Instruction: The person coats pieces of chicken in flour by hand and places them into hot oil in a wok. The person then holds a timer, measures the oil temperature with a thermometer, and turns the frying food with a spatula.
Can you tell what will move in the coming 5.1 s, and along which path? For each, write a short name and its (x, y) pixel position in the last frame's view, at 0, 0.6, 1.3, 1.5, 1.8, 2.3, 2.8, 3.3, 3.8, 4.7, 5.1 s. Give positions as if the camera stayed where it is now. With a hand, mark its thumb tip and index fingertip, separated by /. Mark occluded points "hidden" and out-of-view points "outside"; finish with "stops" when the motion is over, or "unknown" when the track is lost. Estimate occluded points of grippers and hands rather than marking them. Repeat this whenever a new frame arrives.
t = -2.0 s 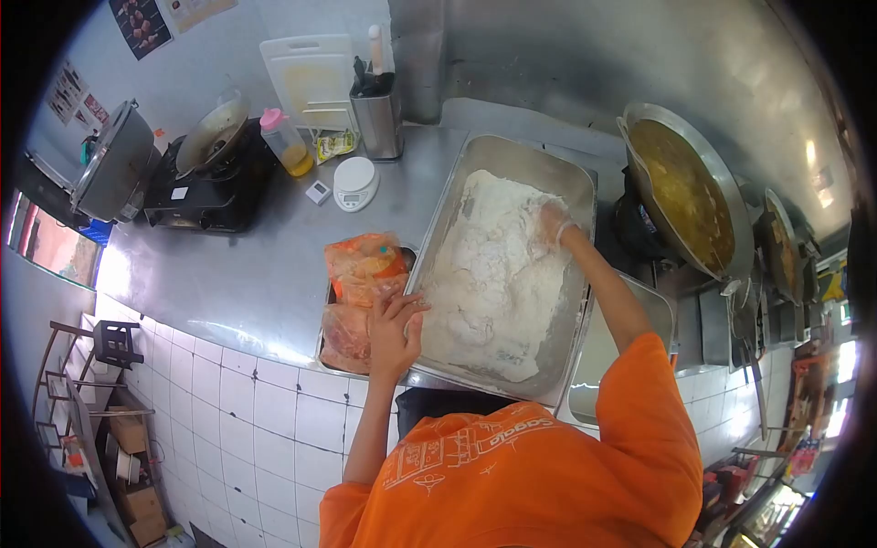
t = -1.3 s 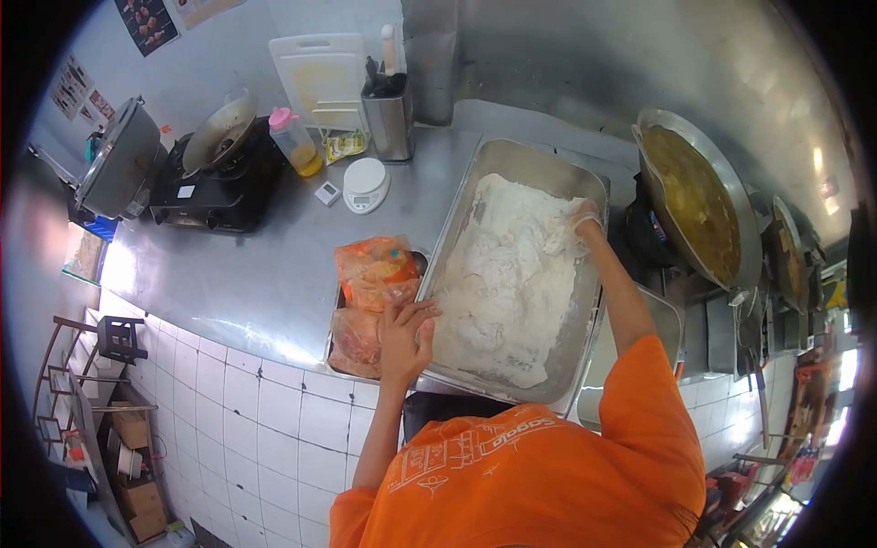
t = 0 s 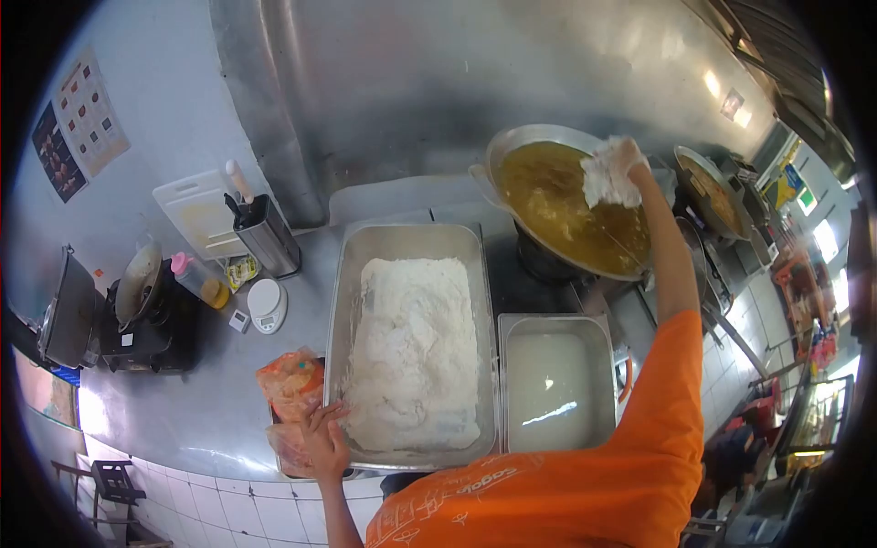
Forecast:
flour-coated chicken piece: hidden hidden (436, 304) (447, 305) (452, 291) (456, 311) (461, 309) (429, 310) (434, 300) (408, 271) (534, 163)
right hand: (599, 161)/(596, 152) (492, 161)/(488, 153) (433, 307)/(436, 301) (449, 310)/(448, 301) (447, 288)/(442, 279) (439, 306)/(434, 297) (449, 306)/(443, 298) (424, 320)/(415, 304) (433, 319)/(429, 295) (392, 265)/(389, 271) (505, 146)/(502, 165)

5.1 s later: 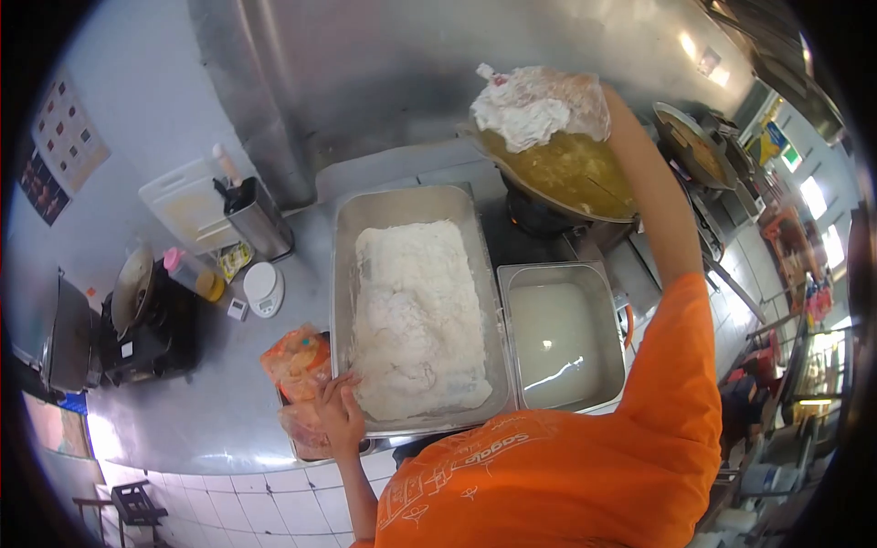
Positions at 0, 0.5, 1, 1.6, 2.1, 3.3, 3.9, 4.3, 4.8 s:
flour-coated chicken piece: (521, 110) (635, 153) (616, 173) hidden hidden hidden hidden hidden hidden
flour-coated chicken piece: (404, 314) (404, 314) (404, 314) (404, 314) (380, 318) (403, 306) (406, 305) (408, 300) (409, 265)
right hand: (492, 96)/(490, 115) (620, 140)/(621, 145) (643, 117)/(630, 106) (387, 284)/(391, 274) (385, 320)/(383, 306) (398, 287)/(390, 280) (420, 305)/(413, 293) (413, 296)/(405, 287) (414, 262)/(414, 241)

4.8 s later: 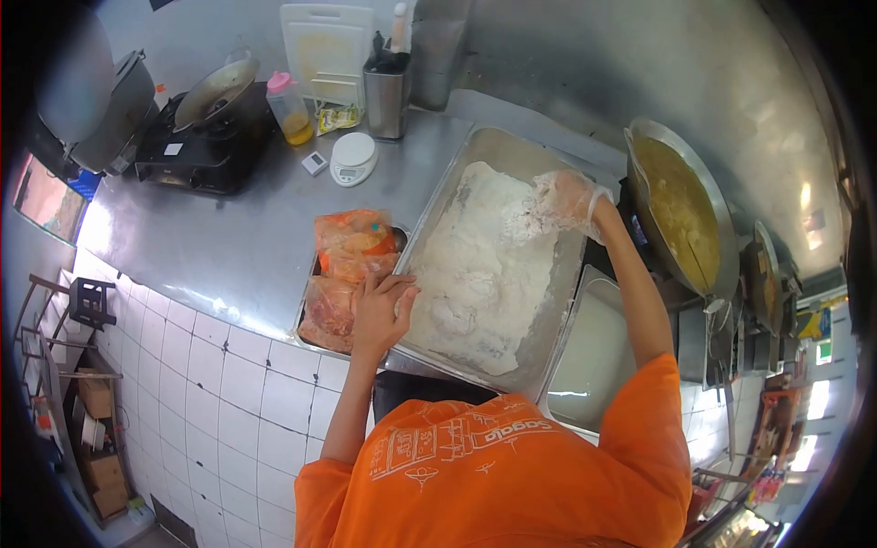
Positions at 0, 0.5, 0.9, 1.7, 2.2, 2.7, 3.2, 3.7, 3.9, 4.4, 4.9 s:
flour-coated chicken piece: (529, 215) (625, 157) (688, 157) hidden hidden hidden hidden hidden hidden hidden hidden
flour-coated chicken piece: hidden hidden hidden (492, 280) (474, 303) (501, 283) (499, 262) (459, 292) (455, 286) (477, 292) (554, 227)
right hand: (539, 215)/(545, 197) (664, 153)/(675, 139) (693, 152)/(704, 144) (557, 199)/(549, 193) (479, 321)/(487, 309) (498, 291)/(496, 279) (494, 269)/(497, 259) (460, 323)/(459, 315) (443, 312)/(442, 302) (478, 294)/(474, 283) (559, 225)/(562, 208)

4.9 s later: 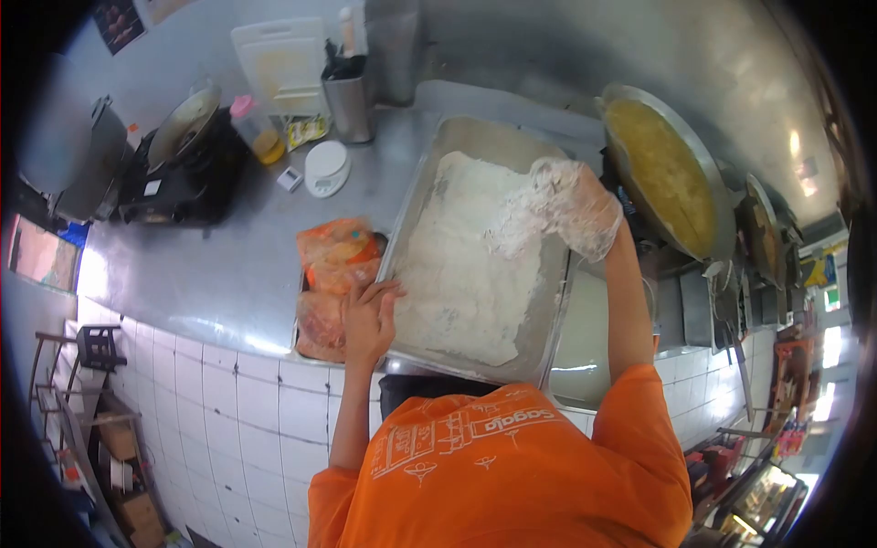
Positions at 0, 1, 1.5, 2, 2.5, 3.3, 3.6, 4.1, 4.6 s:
flour-coated chicken piece: (528, 212) (658, 182) hidden hidden hidden hidden hidden hidden hidden
flour-coated chicken piece: hidden hidden hidden (423, 309) (472, 246) (661, 146) (659, 148) hidden hidden
left hand: (392, 296)/(400, 296) (398, 293)/(406, 295) (386, 296)/(390, 278) (387, 298)/(392, 282) (388, 299)/(394, 287) (391, 299)/(401, 290) (391, 299)/(399, 289) (392, 297)/(394, 278) (412, 215)/(404, 201)
right hand: (534, 209)/(536, 191) (668, 161)/(678, 165) (427, 268)/(426, 253) (431, 317)/(427, 299) (464, 259)/(475, 244) (662, 146)/(674, 145) (690, 105)/(697, 99) (502, 213)/(505, 213) (493, 208)/(506, 204)

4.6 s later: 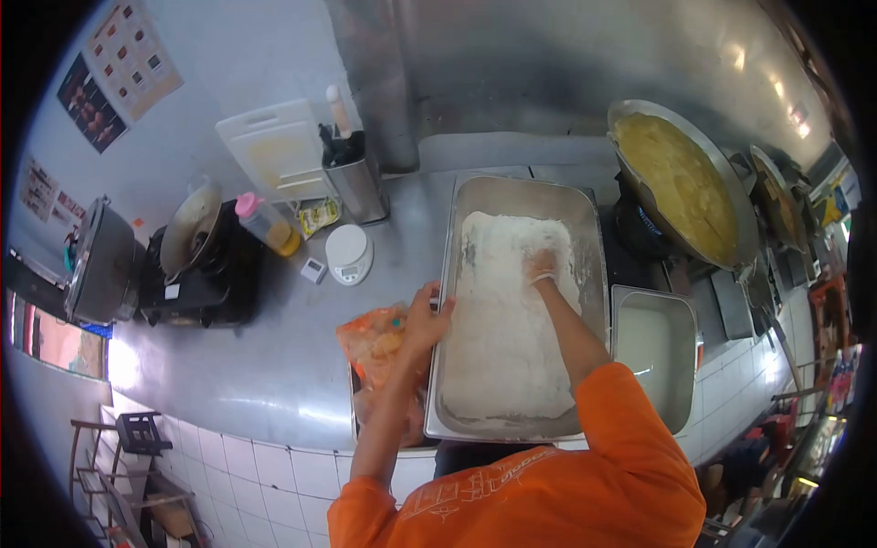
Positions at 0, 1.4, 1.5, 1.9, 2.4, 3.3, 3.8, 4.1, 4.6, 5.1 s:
large steel flour tray: (518, 307) (518, 298) (520, 290) (523, 306) (524, 324) (526, 329) (519, 324) stops
left hand: (450, 296)/(438, 282) (431, 265)/(415, 214) (432, 267)/(413, 218) (422, 293)/(403, 243) (407, 343)/(389, 283) (404, 353)/(386, 299) (405, 352)/(377, 293) stops
right hand: (522, 260)/(534, 252) (498, 203)/(519, 180) (475, 206)/(490, 182) (446, 338)/(445, 308) (546, 246)/(551, 221) (565, 266)/(583, 238) (451, 345)/(450, 307) (549, 324)/(562, 301) (510, 369)/(517, 342) (511, 360)/(528, 335)

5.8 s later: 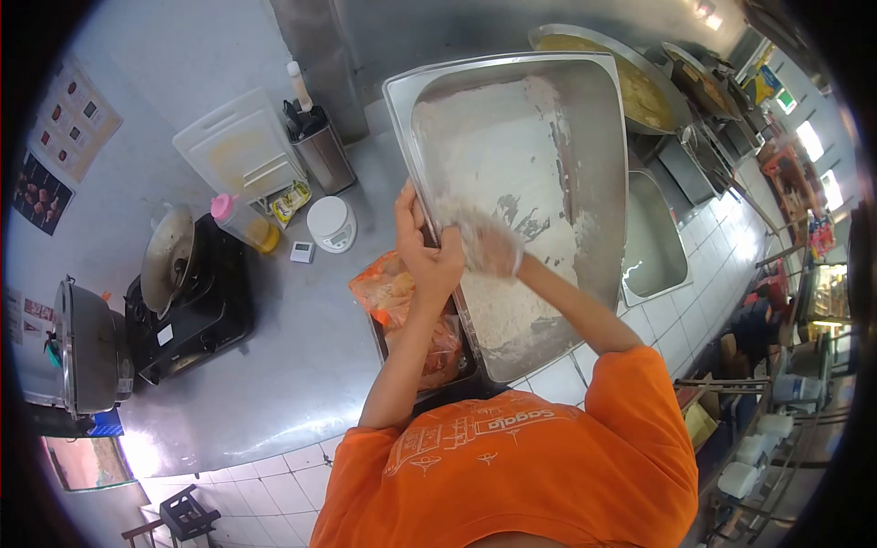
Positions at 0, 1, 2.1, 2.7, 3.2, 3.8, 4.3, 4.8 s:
large steel flour tray: (515, 201) (511, 207) (499, 223) (500, 215) (500, 215) (509, 220) (483, 168) (451, 140)
left hand: (447, 227)/(414, 178) (447, 215)/(419, 167) (432, 176)/(415, 153) (545, 264)/(535, 258) (520, 207)/(527, 236) (491, 199)/(453, 209) (425, 188)/(407, 173) (403, 151)/(385, 142)
right hand: (462, 240)/(438, 223) (551, 255)/(543, 239) (534, 199)/(515, 212) (504, 208)/(512, 203) (497, 239)/(492, 231) (579, 329)/(581, 287) (579, 241)/(593, 204) (678, 260)/(682, 250)

